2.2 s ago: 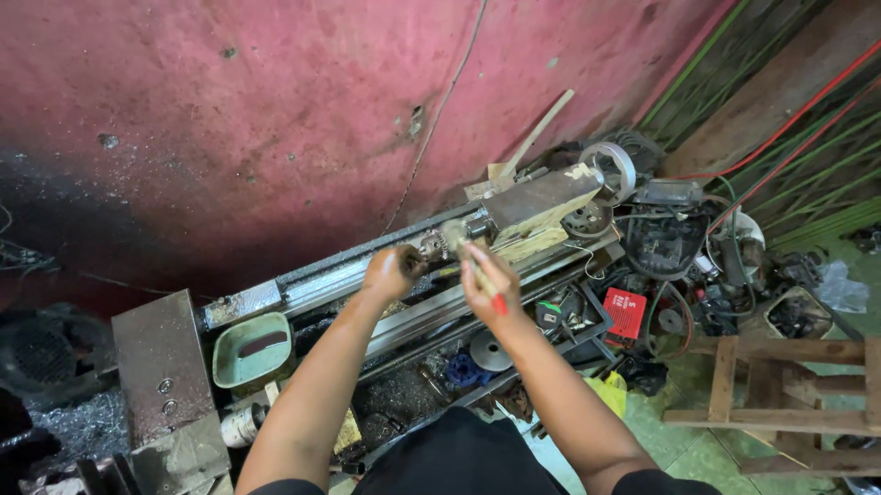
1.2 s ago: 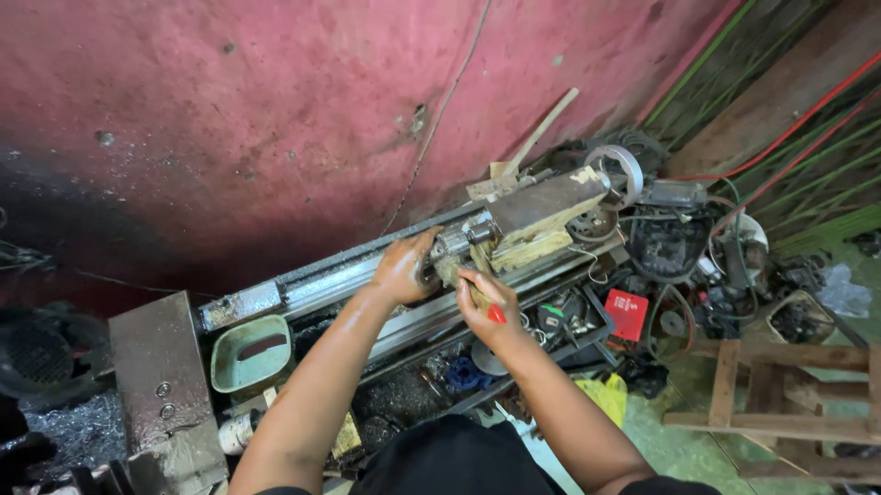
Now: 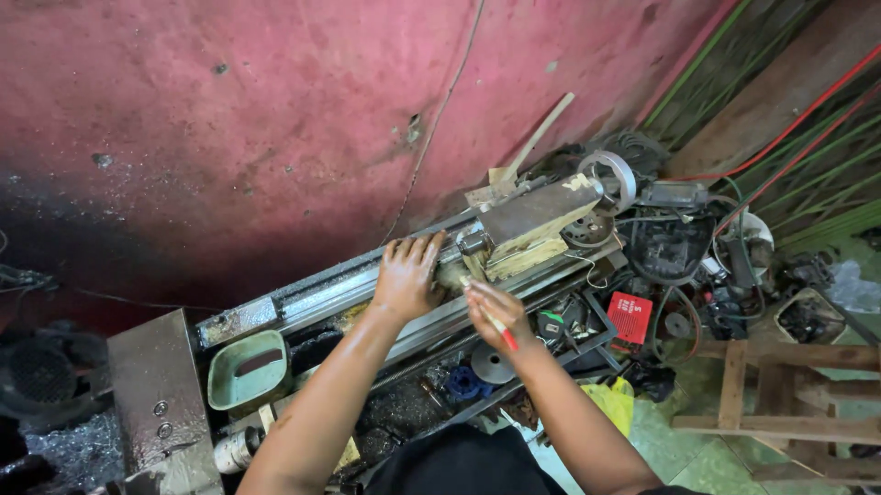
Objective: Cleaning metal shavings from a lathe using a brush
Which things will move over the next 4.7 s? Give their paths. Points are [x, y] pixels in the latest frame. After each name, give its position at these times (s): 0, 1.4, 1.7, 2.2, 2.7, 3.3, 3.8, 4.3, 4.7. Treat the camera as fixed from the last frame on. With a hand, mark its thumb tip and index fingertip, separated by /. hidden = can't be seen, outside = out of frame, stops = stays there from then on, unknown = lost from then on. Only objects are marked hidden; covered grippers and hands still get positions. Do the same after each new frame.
red-tipped wooden paintbrush: [479, 302] [494, 290] [500, 282] [474, 266] [475, 263] [476, 263] [495, 279] [512, 224] [465, 201]
left hand: [437, 290]/[442, 235] [451, 278]/[432, 252] [449, 277]/[431, 251] [448, 277]/[432, 253] [450, 276]/[433, 252] [448, 275]/[432, 250] [453, 277]/[434, 252] stops
right hand: [469, 299]/[468, 295] [493, 287]/[491, 281] [495, 266]/[493, 263] [486, 263]/[478, 261] [489, 257]/[479, 254] [486, 260]/[477, 262] [507, 280]/[491, 280] [520, 218]/[518, 211] [442, 198]/[462, 205]

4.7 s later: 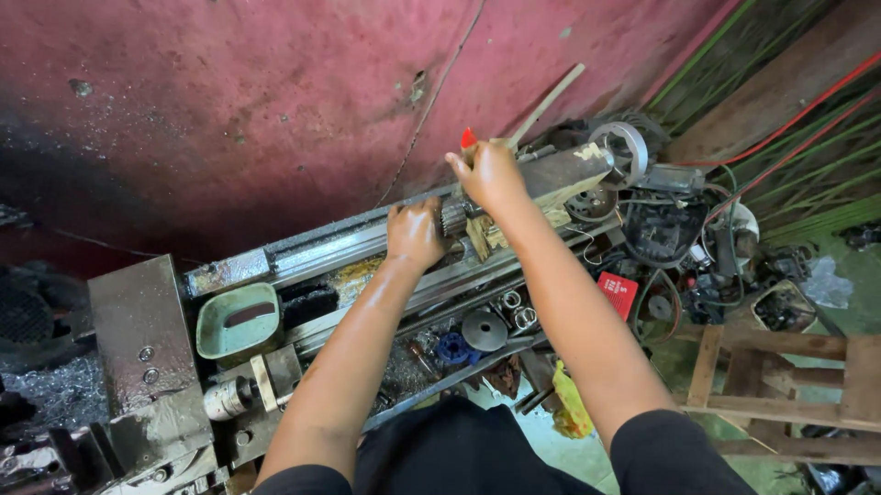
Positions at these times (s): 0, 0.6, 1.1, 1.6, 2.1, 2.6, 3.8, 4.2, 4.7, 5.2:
red-tipped wooden paintbrush: [471, 162] [512, 226] [508, 237] [513, 221] [493, 249] [496, 220] [483, 267] [486, 262] [504, 203] [451, 167]
left hand: [452, 243]/[436, 214] [449, 244]/[431, 217] [449, 241]/[435, 221] [451, 237]/[437, 229] [450, 238]/[439, 243] [443, 235]/[442, 204] [464, 241]/[444, 227] [461, 236]/[446, 231] [465, 243]/[435, 200] [445, 231]/[435, 211]
right hand: [447, 156]/[467, 166] [510, 216]/[504, 221] [507, 224]/[499, 237] [510, 207]/[502, 219] [482, 241]/[480, 250] [483, 211]/[483, 214] [467, 271]/[470, 276] [468, 264]/[470, 266] [494, 192]/[485, 196] [437, 164]/[442, 172]

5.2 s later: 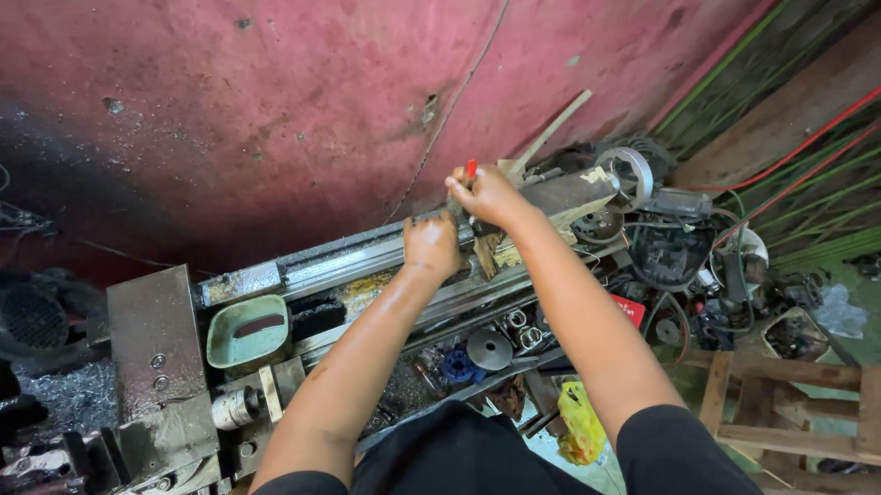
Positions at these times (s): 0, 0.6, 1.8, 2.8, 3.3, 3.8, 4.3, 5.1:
red-tipped wooden paintbrush: [463, 186] [494, 276] [458, 303] [504, 271] [510, 266] [503, 272] [509, 270] [529, 253]
left hand: [454, 247]/[446, 228] [448, 246]/[443, 230] [434, 266]/[435, 236] [458, 276]/[448, 216] [452, 229]/[453, 224] [450, 233]/[452, 224] [468, 262]/[449, 240] [462, 242]/[450, 231]
right hand: [449, 182]/[453, 190] [481, 281]/[483, 278] [447, 308]/[442, 301] [499, 269]/[495, 268] [509, 254]/[506, 256] [509, 267]/[504, 265] [510, 264]/[503, 260] [547, 247]/[530, 239]

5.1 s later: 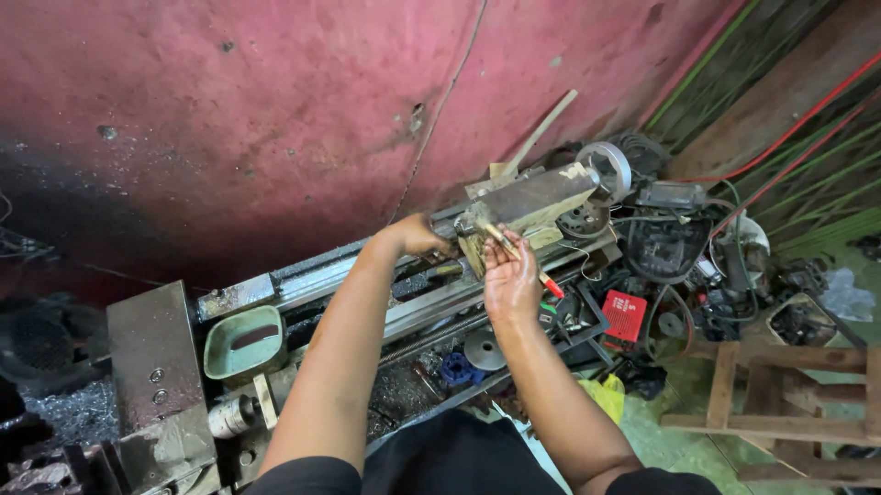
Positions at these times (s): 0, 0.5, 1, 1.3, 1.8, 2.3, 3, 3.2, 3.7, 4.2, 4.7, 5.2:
red-tipped wooden paintbrush: [512, 249] [462, 301] [464, 259] [454, 251] [460, 249] [466, 245] [493, 235] [455, 251] [499, 266] [466, 270] [427, 297] [449, 296]
metal drill chuck: [446, 230] [436, 236] [434, 237] [428, 233] [426, 235] [430, 235] [430, 239] [425, 239] [433, 233] [448, 234] [433, 237] [441, 232]
left hand: [449, 243]/[438, 233] [403, 196]/[436, 218] [389, 210]/[414, 232] [393, 199]/[424, 223] [398, 199]/[434, 221] [390, 201]/[432, 220] [388, 209]/[428, 224] [396, 200]/[444, 220] [421, 204]/[426, 202] [443, 251]/[433, 229] [409, 279]/[409, 235] [432, 275]/[432, 222]
right hand: [529, 242]/[512, 235] [462, 290]/[451, 288] [471, 249]/[456, 249] [452, 243]/[445, 237] [459, 238]/[450, 237] [472, 229]/[461, 235] [497, 217]/[485, 233] [443, 238]/[447, 252] [493, 266]/[496, 250] [457, 275]/[459, 265] [415, 303]/[417, 289] [433, 296]/[434, 287]

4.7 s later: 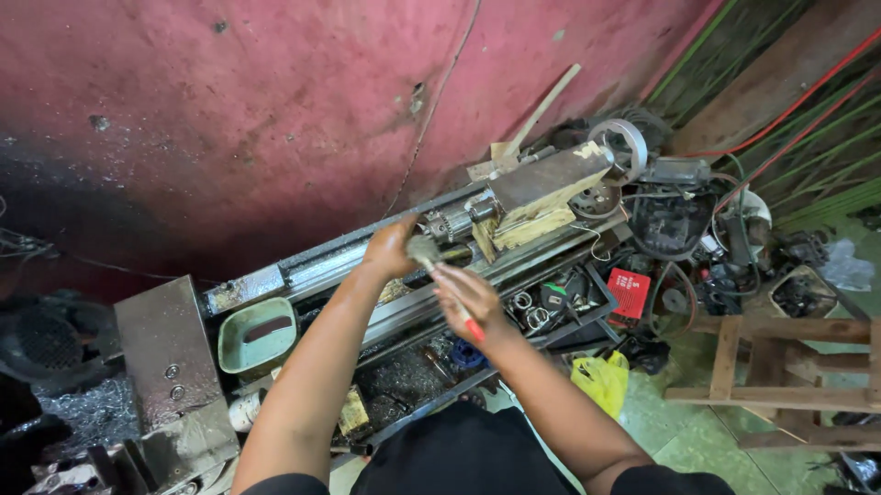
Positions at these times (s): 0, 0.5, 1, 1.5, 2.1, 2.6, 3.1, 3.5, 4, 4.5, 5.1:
red-tipped wooden paintbrush: [446, 286] [466, 285] [518, 257] [503, 263] [494, 229] [486, 257] [522, 239] [499, 259] [479, 291] [498, 271] [498, 221]
left hand: [424, 268]/[423, 222] [448, 263]/[447, 209] [452, 221]/[449, 217] [467, 245]/[450, 227] [473, 235]/[457, 239] [425, 186]/[430, 215] [395, 217]/[418, 222] [415, 209]/[423, 199] [443, 260]/[448, 205] [450, 222]/[451, 213] [469, 245]/[452, 228]
right hand: [435, 293]/[436, 278] [450, 284]/[452, 275] [514, 253]/[513, 241] [493, 258]/[494, 247] [488, 230]/[482, 222] [473, 256]/[472, 253] [519, 234]/[517, 220] [497, 263]/[492, 247] [466, 296]/[464, 286] [488, 269]/[487, 255] [490, 213]/[484, 209]

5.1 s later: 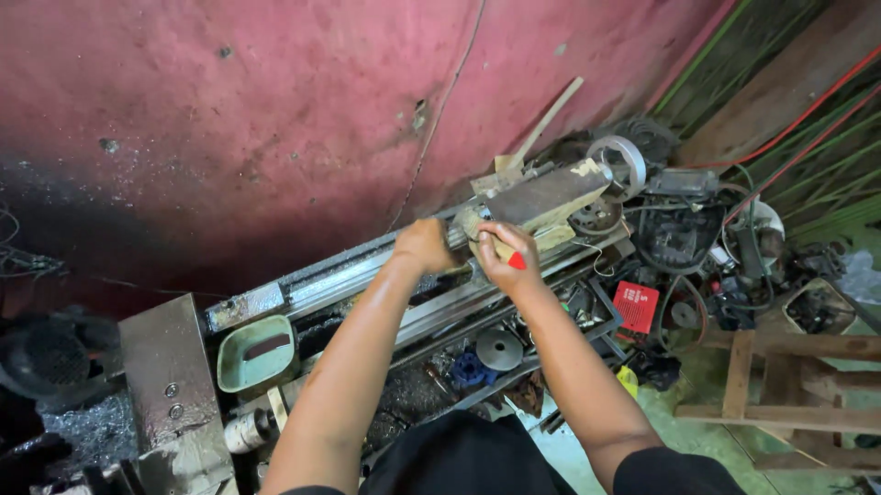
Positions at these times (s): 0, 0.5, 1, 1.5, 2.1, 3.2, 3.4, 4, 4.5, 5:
red-tipped wooden paintbrush: [491, 239] [489, 278] [480, 282] [500, 276] [494, 281] [490, 291] [485, 289] [481, 305] [534, 321] [505, 323]
left hand: [464, 263]/[448, 246] [468, 262]/[448, 248] [465, 256]/[445, 253] [443, 251]/[442, 233] [458, 261]/[445, 246] [464, 265]/[448, 249] [467, 264]/[449, 247] [444, 247]/[444, 245] [451, 278]/[417, 239] [372, 409]/[360, 378]
right hand: [483, 232]/[477, 228] [482, 280]/[477, 274] [471, 284]/[467, 274] [487, 273]/[483, 271] [487, 283]/[482, 278] [483, 295]/[480, 290] [480, 293]/[482, 287] [475, 311]/[472, 306] [525, 321]/[519, 315] [498, 328]/[497, 309]

